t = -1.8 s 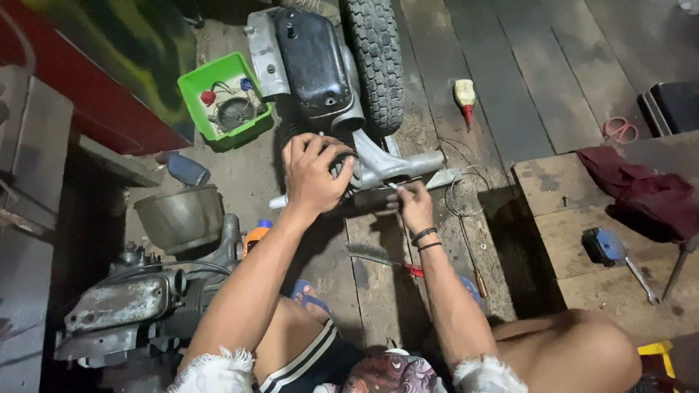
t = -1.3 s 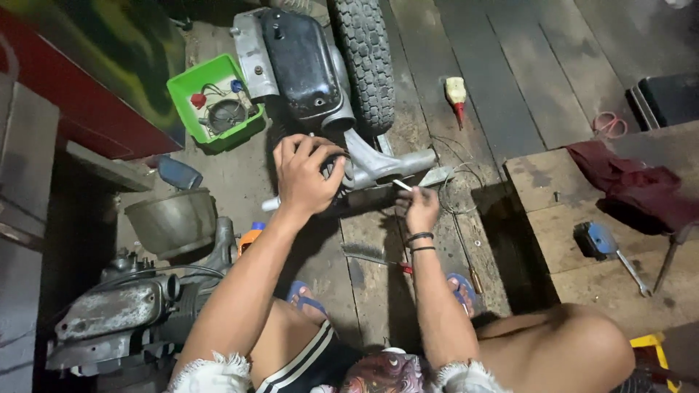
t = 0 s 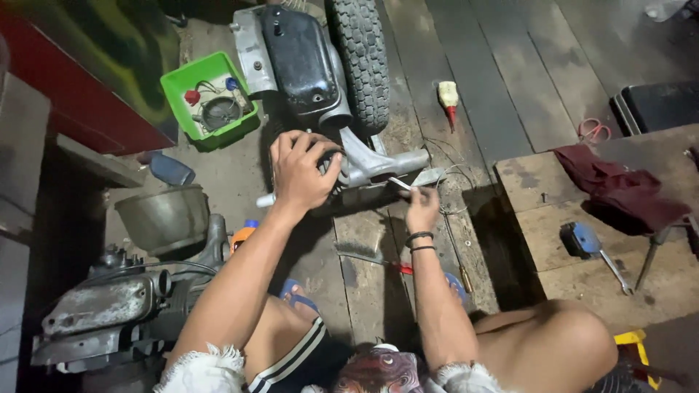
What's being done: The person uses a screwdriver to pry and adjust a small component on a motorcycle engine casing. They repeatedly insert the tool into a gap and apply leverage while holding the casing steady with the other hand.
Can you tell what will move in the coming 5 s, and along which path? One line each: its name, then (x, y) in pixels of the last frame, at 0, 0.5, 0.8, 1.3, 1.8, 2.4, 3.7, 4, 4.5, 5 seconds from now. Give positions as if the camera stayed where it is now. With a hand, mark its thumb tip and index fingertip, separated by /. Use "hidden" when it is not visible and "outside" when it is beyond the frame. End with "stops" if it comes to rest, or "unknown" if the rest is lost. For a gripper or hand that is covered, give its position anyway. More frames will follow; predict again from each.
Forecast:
small silver wrench: (404, 186) (386, 187) (389, 201) (402, 193) (405, 193) (399, 191) (387, 191) (410, 225) hidden hidden
long screwdriver with amber handle: (458, 257) (458, 257) (458, 257) (458, 257) (458, 257) (458, 257) (458, 257) (458, 257) (466, 256) (436, 255)
right hand: (413, 188)/(418, 189) (386, 189)/(385, 189) (393, 212)/(389, 213) (407, 201)/(401, 202) (408, 204)/(401, 206) (403, 201)/(398, 200) (390, 200)/(388, 203) (414, 230)/(410, 235) (466, 261)/(476, 262) (446, 265)/(458, 260)

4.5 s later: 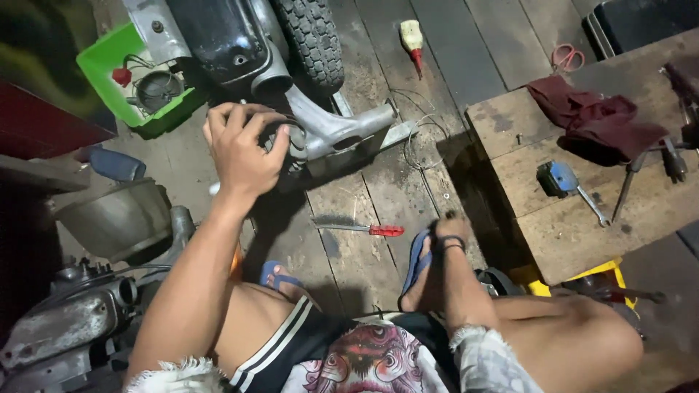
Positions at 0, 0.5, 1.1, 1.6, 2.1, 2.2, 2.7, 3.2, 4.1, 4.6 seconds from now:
long screwdriver with amber handle: (439, 214) (406, 219) (369, 179) (361, 177) (357, 166) (354, 165) (353, 160) (351, 150) (363, 168) (360, 163)
right hand: (442, 217)/(453, 217) (421, 226)/(433, 218) (380, 188)/(385, 193) (366, 180)/(365, 170) (362, 167)/(358, 160) (360, 169)/(359, 161) (351, 158)/(353, 156) (353, 147)/(356, 148) (376, 178)/(375, 175) (373, 165)/(373, 159)

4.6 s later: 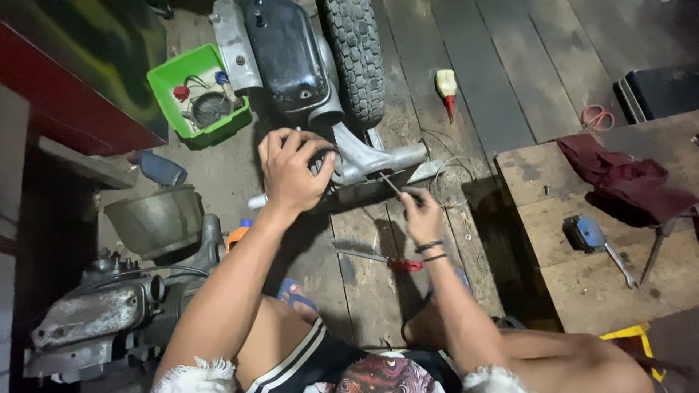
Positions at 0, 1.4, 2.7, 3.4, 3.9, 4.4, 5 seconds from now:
long screwdriver with amber handle: (401, 194) (396, 182) (408, 197) (418, 207) (411, 210) (411, 205) (403, 197)
right hand: (405, 197)/(406, 191) (393, 181)/(397, 185) (417, 207)/(418, 205) (434, 221)/(430, 228) (415, 218)/(422, 218) (416, 210)/(422, 214) (405, 200)/(408, 199)

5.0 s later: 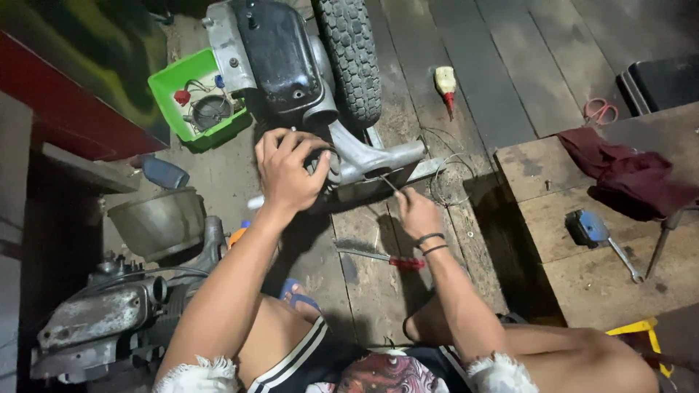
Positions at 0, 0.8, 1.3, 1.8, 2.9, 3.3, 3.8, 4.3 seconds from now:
long screwdriver with amber handle: (399, 193) (395, 194) (399, 199) (417, 201) (394, 202) (395, 204) (392, 197) (397, 205)
right hand: (400, 197)/(404, 196) (395, 197)/(403, 201) (400, 205)/(406, 207) (425, 211)/(434, 216) (396, 206)/(403, 213) (400, 210)/(404, 216) (392, 200)/(400, 208) (405, 216)/(410, 219)

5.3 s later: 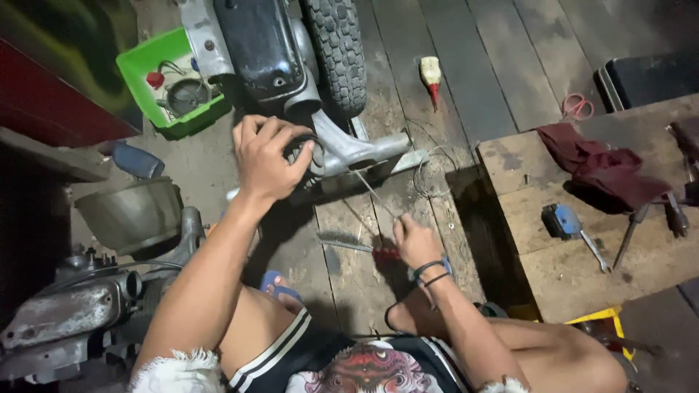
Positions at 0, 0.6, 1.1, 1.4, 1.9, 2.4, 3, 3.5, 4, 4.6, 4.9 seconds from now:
long screwdriver with amber handle: (387, 209) (386, 201) (374, 182) (388, 189) (362, 177) (365, 177) (365, 180) (366, 183) (380, 179) (376, 176) (371, 183)
right hand: (396, 225)/(399, 226) (394, 216)/(398, 216) (375, 186)/(377, 184) (392, 195)/(402, 204) (357, 172)/(365, 178) (359, 177)/(369, 184) (363, 181)/(369, 187) (362, 183)/(370, 189) (377, 182)/(386, 184) (370, 176)/(376, 178) (368, 182)/(372, 190)

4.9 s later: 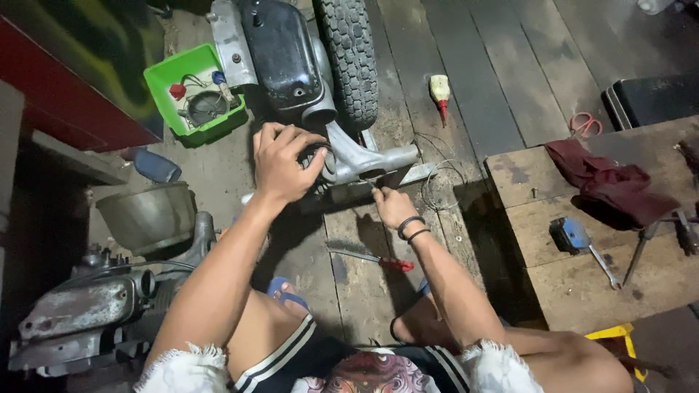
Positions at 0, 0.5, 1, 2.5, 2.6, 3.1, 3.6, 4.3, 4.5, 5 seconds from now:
long screwdriver with amber handle: (379, 192) (377, 192) (413, 214) (362, 191) (361, 189) (362, 188) (360, 185) stops
right hand: (376, 191)/(379, 200) (375, 192)/(380, 203) (427, 235)/(425, 244) (377, 220)/(364, 199) (381, 220)/(366, 200) (378, 214)/(365, 197) (380, 212)/(365, 193) (385, 210)/(372, 194) (386, 208)/(374, 193) (380, 195)/(374, 189)

